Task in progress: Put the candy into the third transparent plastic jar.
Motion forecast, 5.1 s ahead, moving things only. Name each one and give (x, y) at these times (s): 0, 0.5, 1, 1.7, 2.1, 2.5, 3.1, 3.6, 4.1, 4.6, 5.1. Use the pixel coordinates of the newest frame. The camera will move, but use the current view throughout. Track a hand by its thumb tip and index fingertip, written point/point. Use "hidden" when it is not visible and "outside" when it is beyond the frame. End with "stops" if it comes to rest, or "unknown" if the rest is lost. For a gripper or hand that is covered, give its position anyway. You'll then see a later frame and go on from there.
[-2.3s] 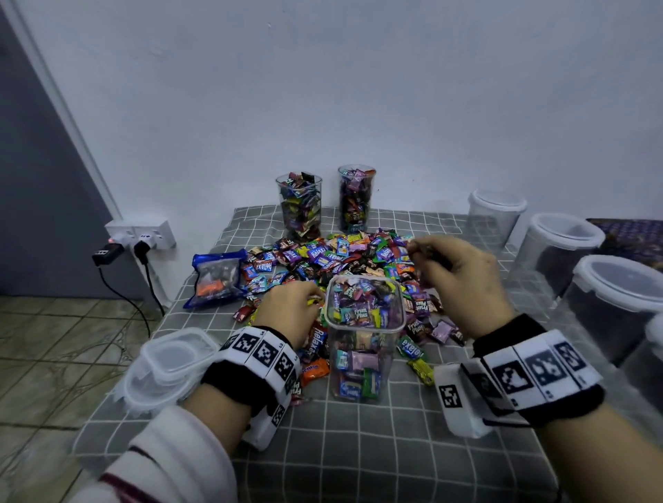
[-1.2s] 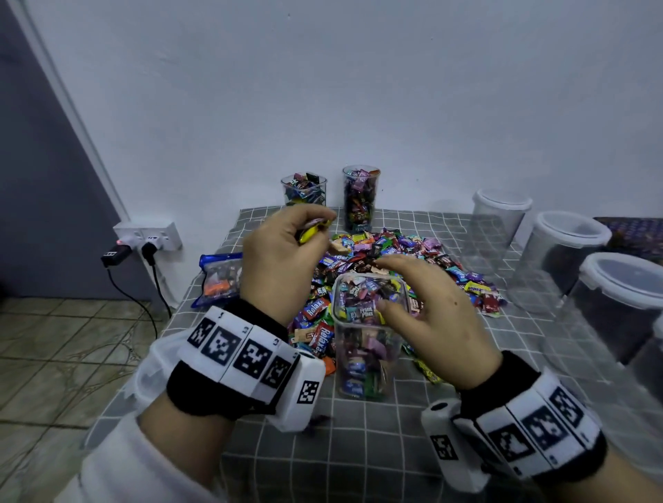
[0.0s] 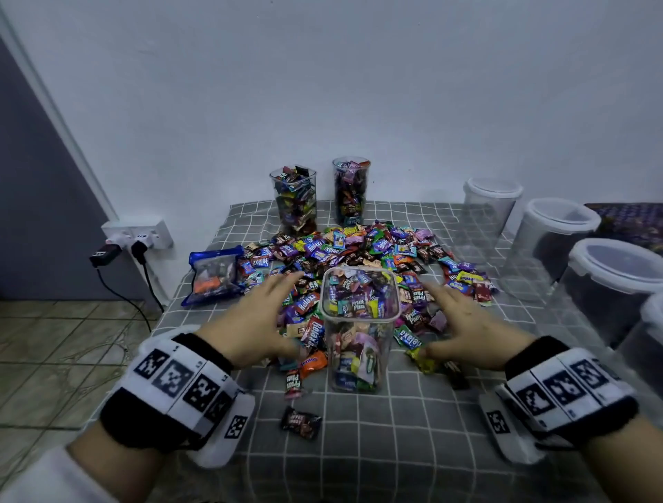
dark brown wrapped candy: (301, 422) (307, 414) (298, 370) hidden hidden hidden hidden hidden hidden hidden hidden
handful of candies with pink and yellow wrappers: hidden hidden (405, 345) (405, 328) (411, 305) (406, 273) (364, 259) (351, 288) hidden hidden hidden
handful of candies with purple wrapper: hidden hidden hidden hidden (296, 306) (288, 292) (294, 276) (292, 273) (299, 246) (359, 253) (361, 288)
left hand: (306, 354)/(301, 267) (310, 411)/(311, 315) (299, 368)/(318, 315) (294, 322)/(291, 324) (300, 309)/(294, 306) (294, 290)/(286, 289) (304, 271)/(296, 272) (299, 267)/(293, 269) (307, 242)/(304, 244) (365, 255)/(361, 253) (373, 295)/(376, 271)
right hand: (416, 352)/(417, 275) (420, 365)/(423, 294) (406, 361)/(388, 304) (400, 328)/(386, 315) (413, 312)/(405, 303) (413, 285)/(409, 274) (369, 277)/(361, 266) (368, 293)/(347, 279) (372, 290)/(362, 252) (356, 339)/(367, 264) (356, 339)/(369, 263)

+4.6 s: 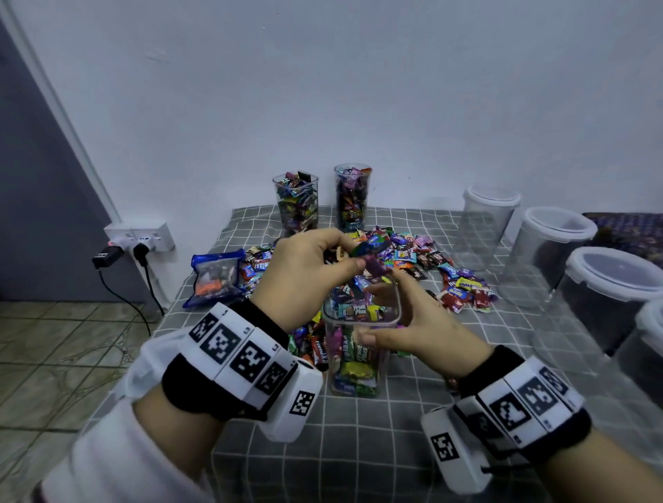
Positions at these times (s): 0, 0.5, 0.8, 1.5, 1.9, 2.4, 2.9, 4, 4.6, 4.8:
handful of candies with purple wrapper: (360, 258) (362, 293) hidden hidden hidden hidden hidden hidden hidden hidden
handful of mixed wrapped candies: hidden hidden hidden hidden hidden hidden hidden (407, 285) (386, 253) (365, 277)
handful of candies with black wrapper: hidden hidden hidden hidden hidden hidden hidden (313, 292) (303, 270) (304, 266)
left hand: (366, 260)/(362, 258) (374, 299)/(376, 276) (386, 302)/(396, 271) (311, 287)/(311, 289) (300, 371)/(301, 380) (321, 318)/(307, 294) (321, 333)/(325, 320) (317, 293)/(318, 293) (297, 272)/(307, 267) (298, 268)/(307, 262)
right hand: (357, 343)/(368, 269) (357, 342)/(370, 268) (357, 343)/(368, 272) (442, 358)/(446, 329) (437, 375)/(437, 372) (396, 303)/(413, 283) (375, 343)/(378, 299) (399, 287)/(393, 288) (381, 248)/(373, 245) (358, 275)/(350, 273)

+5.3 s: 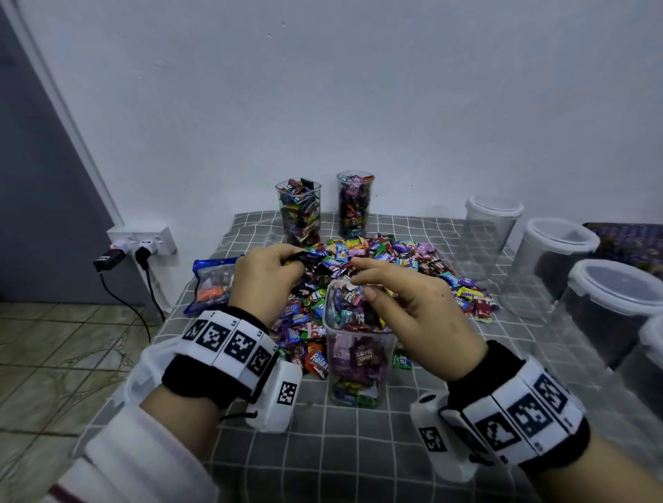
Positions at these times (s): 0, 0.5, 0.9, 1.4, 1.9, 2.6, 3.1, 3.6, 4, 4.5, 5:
handful of candies with black wrapper: (306, 259) (358, 267) (370, 288) hidden hidden hidden hidden hidden hidden hidden hidden
handful of candies with brown and yellow wrappers: hidden hidden hidden hidden hidden (416, 312) (419, 304) (414, 270) (373, 260) (364, 295) hidden
handful of candies with light blue wrapper: hidden hidden hidden hidden hidden hidden hidden hidden (299, 259) (301, 240) (348, 266)
left hand: (302, 260)/(314, 254) (352, 268)/(375, 261) (358, 278)/(387, 265) (317, 251)/(328, 234) (318, 296)/(291, 276) (314, 315)/(304, 317) (306, 308)/(310, 314) (311, 289)/(320, 292) (313, 258)/(326, 254) (321, 235)/(331, 231) (361, 258)/(373, 254)
right hand: (368, 286)/(348, 281) (354, 357)/(375, 268) (354, 358)/(371, 275) (372, 364)/(370, 287) (444, 292)/(465, 273) (422, 318)/(410, 305) (427, 305)/(417, 297) (414, 280)/(412, 279) (374, 277)/(369, 271) (360, 295)/(349, 273) (364, 345)/(374, 270)

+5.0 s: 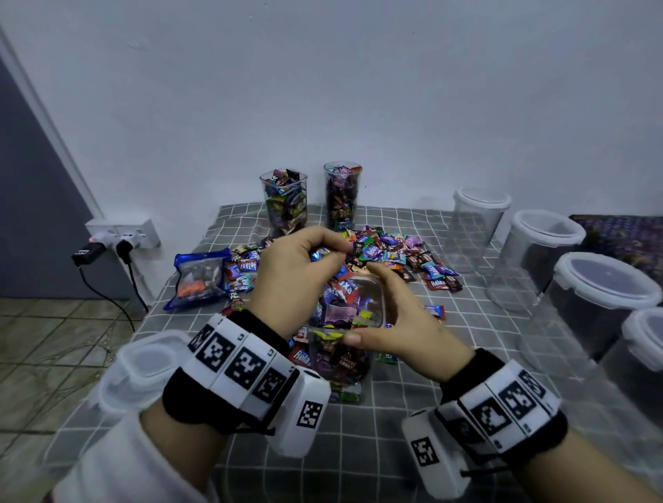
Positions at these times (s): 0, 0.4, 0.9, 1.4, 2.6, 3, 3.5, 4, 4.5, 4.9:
handful of candies with light blue wrapper: (329, 261) (348, 286) hidden hidden hidden hidden hidden hidden hidden hidden
handful of candies with blue and green wrappers: hidden hidden hidden hidden hidden hidden (395, 290) (386, 249) (354, 278) hidden
handful of candies with dark blue wrapper: hidden hidden hidden hidden hidden hidden (294, 278) (294, 254) (294, 251) (298, 249)
left hand: (343, 252)/(355, 248) (367, 283)/(380, 256) (297, 225)/(309, 222) (275, 289)/(257, 282) (297, 304)/(294, 306) (299, 295)/(296, 294) (301, 278)/(298, 271) (303, 257)/(305, 246) (305, 253)/(310, 243) (310, 249)/(316, 241)
right hand: (345, 343)/(357, 265) (343, 342)/(353, 276) (379, 275)/(380, 257) (376, 305)/(406, 274) (369, 316)/(359, 301) (380, 306)/(358, 299) (399, 291)/(380, 288) (400, 247)/(376, 238) (357, 277)/(338, 270) (369, 285)/(337, 258)

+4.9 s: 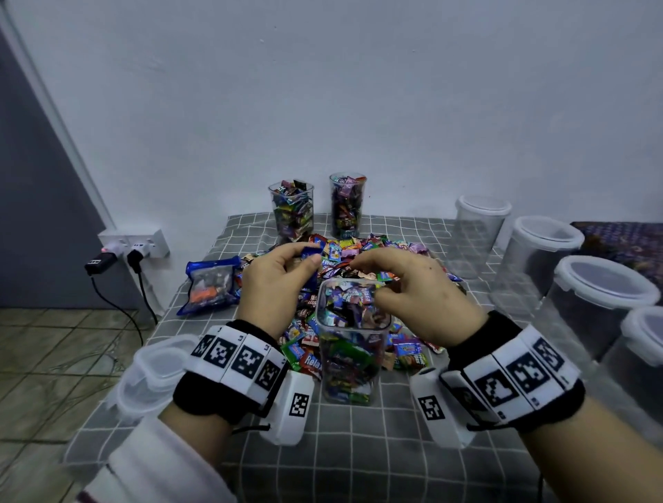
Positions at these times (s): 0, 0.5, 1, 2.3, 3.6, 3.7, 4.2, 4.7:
handful of candies with dark blue wrapper: (310, 253) (356, 272) (351, 284) hidden hidden hidden hidden hidden
handful of candies with red and tan wrappers: hidden hidden hidden hidden hidden hidden (404, 297) (390, 242)
left hand: (320, 254)/(326, 245) (367, 276)/(374, 265) (380, 283)/(380, 272) (323, 348)/(309, 281) (317, 301)/(324, 297) (318, 296)/(325, 292) (320, 287)/(317, 279) (312, 285)/(310, 275)
right hand: (377, 287)/(347, 262) (349, 352)/(361, 273) (353, 351)/(361, 275) (380, 369)/(376, 301) (384, 318)/(378, 317) (383, 317)/(376, 314) (400, 297)/(403, 294) (394, 242)/(397, 238)

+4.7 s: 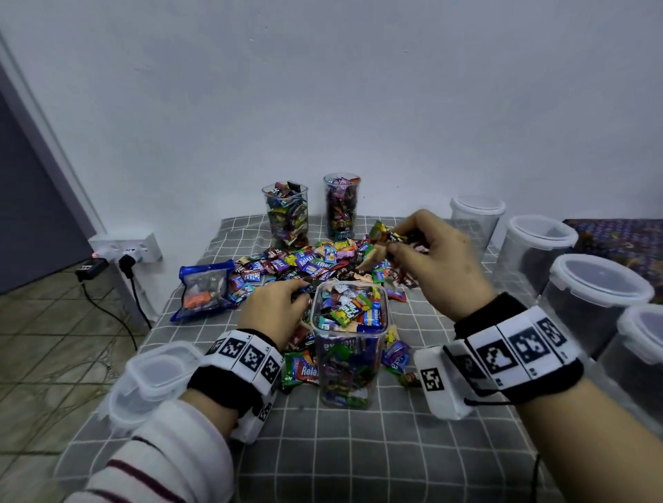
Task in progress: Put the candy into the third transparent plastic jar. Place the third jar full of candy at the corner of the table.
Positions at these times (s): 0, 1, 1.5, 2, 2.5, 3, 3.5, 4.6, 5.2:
clear square plastic jar: (349, 344) (349, 344) (349, 344) (349, 344) (349, 344) (349, 344) (348, 343) (242, 204) (246, 218)
handful of candies with red and tan wrappers: (385, 244) (351, 309) hidden hidden hidden hidden hidden hidden hidden
handful of candies with green and blue wrappers: (304, 290) (289, 280) (346, 291) (342, 310) hidden hidden hidden hidden hidden
left hand: (308, 288)/(306, 278) (295, 280)/(287, 266) (352, 294)/(361, 275) (341, 275)/(354, 258) (365, 285)/(378, 278) (373, 305)/(386, 298) (359, 355)/(326, 267) (260, 192)/(217, 185) (263, 207)/(224, 205)
right hand: (390, 244)/(393, 239) (365, 347)/(371, 260) (354, 363)/(362, 289) (354, 360)/(363, 286) (353, 359)/(361, 287) (353, 358)/(360, 289) (373, 397)/(385, 323) (370, 385)/(393, 340) (366, 385)/(390, 343)

